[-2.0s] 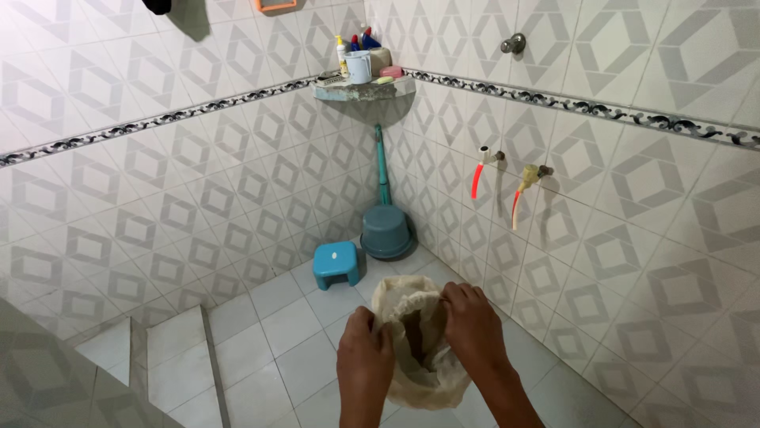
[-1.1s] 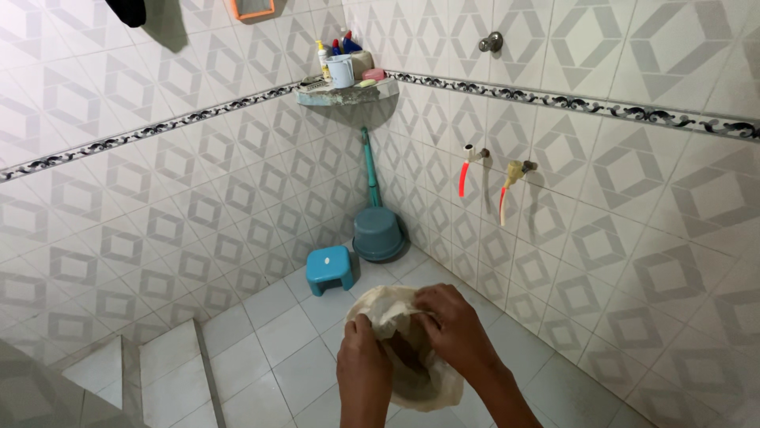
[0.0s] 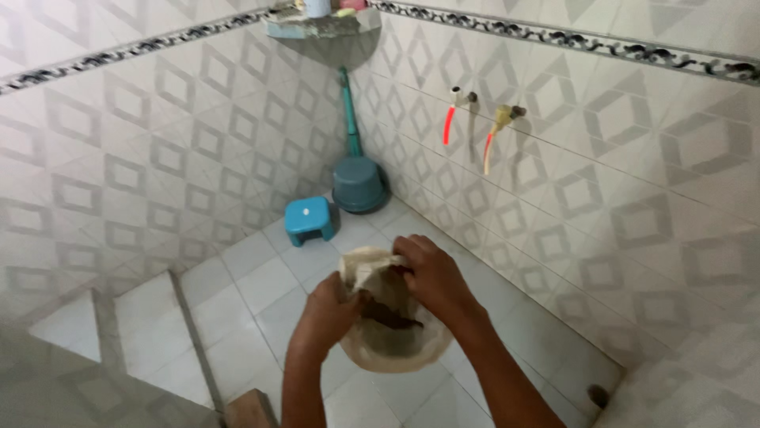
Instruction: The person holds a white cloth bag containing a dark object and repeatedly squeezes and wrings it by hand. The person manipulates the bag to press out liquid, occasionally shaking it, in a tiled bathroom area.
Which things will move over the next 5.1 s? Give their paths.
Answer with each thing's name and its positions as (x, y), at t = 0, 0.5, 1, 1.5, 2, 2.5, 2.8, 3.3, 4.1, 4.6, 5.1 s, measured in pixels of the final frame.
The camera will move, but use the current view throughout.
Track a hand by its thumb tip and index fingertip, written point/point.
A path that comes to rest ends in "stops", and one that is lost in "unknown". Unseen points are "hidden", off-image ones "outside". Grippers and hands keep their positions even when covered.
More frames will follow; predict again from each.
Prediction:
translucent white bag: (389, 314) (384, 285) (393, 277) (391, 285) (377, 276) (387, 279) (394, 289) (399, 303) (405, 334) (393, 323) (395, 304)
left hand: (363, 292)/(354, 286) (362, 284)/(345, 286) (381, 296)/(354, 295) (371, 297)/(360, 293) (365, 286)/(357, 286) (370, 281)/(364, 291) (357, 285)/(347, 287) (359, 289)/(329, 252) (373, 297)/(356, 278) (364, 305)/(349, 307) (372, 312)/(358, 305)
right hand: (401, 268)/(398, 256) (384, 291)/(381, 286) (386, 304)/(384, 298) (396, 309)/(388, 302) (392, 259)/(386, 243) (429, 256)/(423, 234) (433, 259)/(422, 241) (432, 264)/(413, 248) (418, 279)/(404, 271) (407, 316)/(396, 313) (394, 316)/(390, 314)

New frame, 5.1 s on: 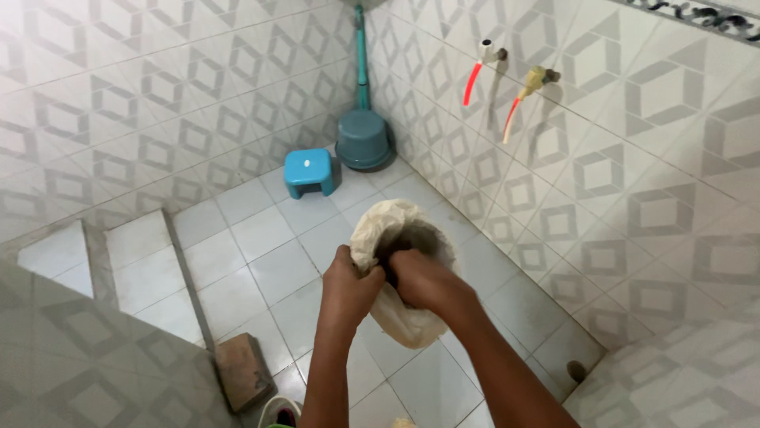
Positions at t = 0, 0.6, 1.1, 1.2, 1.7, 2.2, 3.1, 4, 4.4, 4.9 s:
translucent white bag: (401, 264) (398, 253) (392, 236) (394, 242) (390, 259) (392, 260) (394, 280) (369, 244) (376, 250) (376, 259)
small white labeled bucket: hidden hidden hidden hidden hidden hidden hidden (366, 244) (367, 243) (361, 222)
left hand: (379, 270)/(363, 262) (374, 254)/(356, 245) (371, 244)/(357, 245) (366, 236)/(351, 247) (340, 233)/(340, 240) (312, 230)/(341, 236) (347, 253)/(349, 242) (326, 246)/(313, 231) (330, 244)/(320, 224) (335, 250)/(338, 221)
right hand: (399, 275)/(393, 274) (398, 238)/(386, 232) (426, 221)/(429, 196) (429, 219)/(428, 195) (425, 227)/(409, 201) (435, 227)/(417, 202) (416, 243)/(408, 239) (410, 202)/(420, 190) (430, 205)/(419, 218) (433, 206)/(423, 214)

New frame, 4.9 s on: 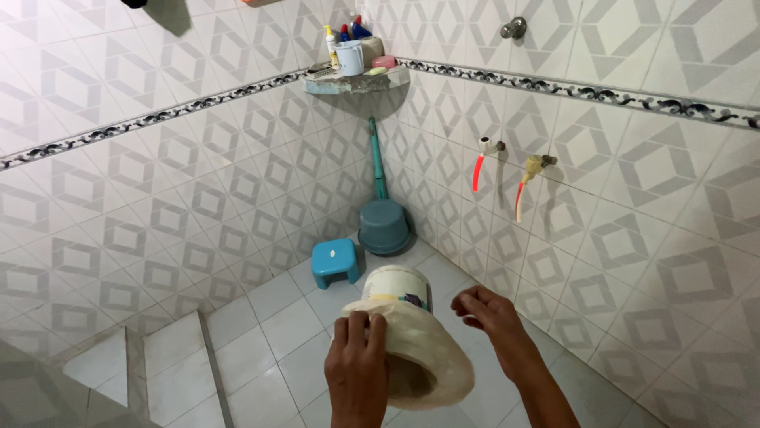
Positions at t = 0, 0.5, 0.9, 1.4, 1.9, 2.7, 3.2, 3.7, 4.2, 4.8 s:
translucent white bag: (416, 354) (410, 364) (427, 355) (406, 353) (384, 334) (382, 329) (387, 325) (436, 321) (479, 329) (493, 318)
small white labeled bucket: (399, 319) (402, 337) (410, 350) (396, 354) (382, 337) (381, 332) (391, 320) (437, 310) (481, 317) (490, 309)
left hand: (377, 347)/(378, 319) (392, 348)/(398, 330) (385, 352)/(395, 334) (352, 352)/(349, 334) (336, 359)/(333, 331) (334, 348)/(324, 316) (361, 328)/(349, 331) (423, 320)/(389, 298) (465, 326)/(447, 312) (473, 326)/(448, 309)
right hand: (464, 297)/(455, 304) (434, 323)/(439, 335) (458, 305)/(461, 300) (484, 296)/(487, 300) (414, 325)/(415, 313) (396, 371)/(395, 346) (401, 376)/(404, 346) (472, 301)/(462, 305) (512, 300)/(503, 298) (536, 297)/(537, 297)

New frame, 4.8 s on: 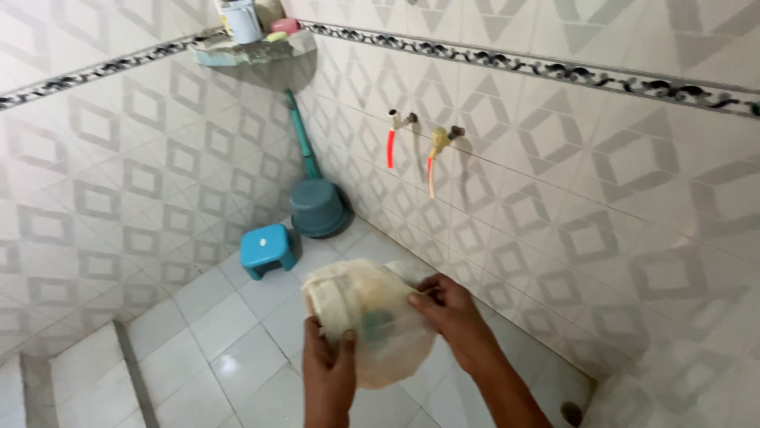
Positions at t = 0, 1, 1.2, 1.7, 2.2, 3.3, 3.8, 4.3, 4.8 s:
translucent white bag: (370, 321) (396, 324) (402, 322) (389, 330) (396, 314) (391, 322) (397, 314) (399, 312) (406, 309)
small white labeled bucket: (368, 311) (389, 321) (395, 319) (389, 330) (395, 321) (393, 325) (399, 317) (400, 316) (406, 314)
left hand: (349, 333)/(328, 314) (378, 340)/(366, 308) (382, 339)/(373, 318) (358, 323)/(358, 313) (384, 341)/(377, 324) (363, 313)/(361, 312) (383, 325)/(373, 311) (387, 330)/(374, 311) (397, 333)/(385, 303)
right hand: (411, 296)/(417, 293) (446, 291)/(446, 304) (444, 291)/(450, 292) (439, 295)/(437, 282) (428, 299)/(436, 300) (442, 300)/(438, 288) (446, 291)/(451, 300) (449, 286)/(449, 283) (448, 290)/(459, 293)

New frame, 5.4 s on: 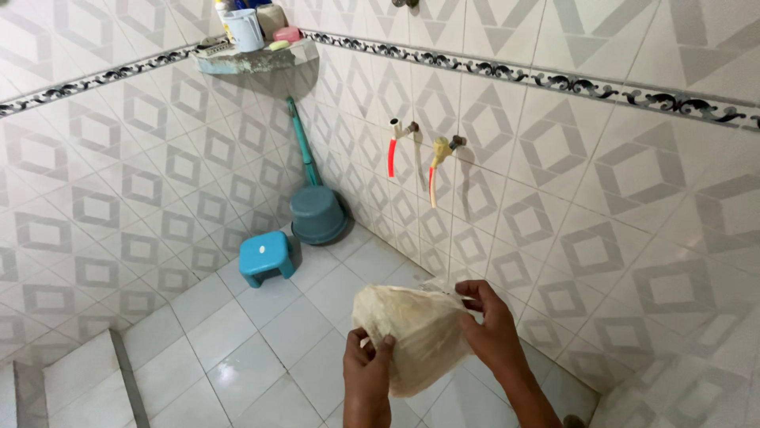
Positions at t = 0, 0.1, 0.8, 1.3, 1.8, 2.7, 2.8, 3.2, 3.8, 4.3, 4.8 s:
translucent white bag: (411, 335) (410, 328) (422, 320) (424, 313) (417, 329) (421, 315) (422, 315) (433, 314) (430, 323) (435, 311) (439, 318)
small white labeled bucket: (413, 331) (413, 324) (422, 322) (425, 316) (424, 325) (418, 318) (420, 318) (428, 314) (424, 323) (430, 313) (433, 308)
left hand: (390, 336)/(378, 327) (393, 333)/(381, 327) (410, 339)/(393, 321) (417, 345)/(406, 326) (394, 327)/(392, 320) (404, 334)/(390, 316) (408, 333)/(392, 315) (425, 343)/(412, 321) (407, 334)/(398, 325) (419, 337)/(406, 316) (433, 340)/(424, 312)
right hand: (457, 310)/(457, 290) (447, 313)/(454, 285) (470, 299)/(470, 297) (463, 295)/(471, 297) (460, 305)/(470, 310) (471, 294)/(477, 300) (473, 288)/(478, 293) (471, 296)/(481, 292) (480, 296)/(481, 293) (491, 284)/(498, 274) (496, 288)/(505, 298)

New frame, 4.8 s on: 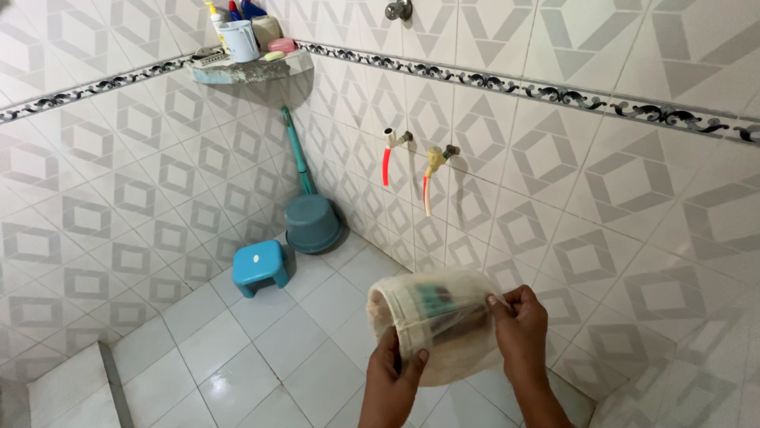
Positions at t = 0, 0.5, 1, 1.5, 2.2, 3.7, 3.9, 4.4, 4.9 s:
translucent white bag: (433, 326) (421, 313) (429, 312) (423, 333) (427, 318) (428, 311) (426, 306) (429, 316) (412, 310)
small white labeled bucket: (427, 316) (421, 318) (425, 319) (419, 338) (420, 326) (419, 316) (417, 313) (419, 320) (405, 313)
left hand: (426, 348)/(418, 320) (408, 337)/(400, 323) (417, 349)/(407, 326) (389, 328)/(389, 330) (405, 331)/(398, 321) (423, 338)/(407, 312) (423, 339)/(411, 316) (424, 357)/(413, 324) (409, 357)/(389, 322)
right hand: (490, 297)/(498, 307) (466, 304)/(478, 291) (482, 296)/(487, 300) (468, 307)/(471, 310) (480, 301)/(474, 306) (483, 297)/(479, 308) (493, 293)/(481, 305) (489, 297)/(484, 308) (458, 283)/(471, 293)

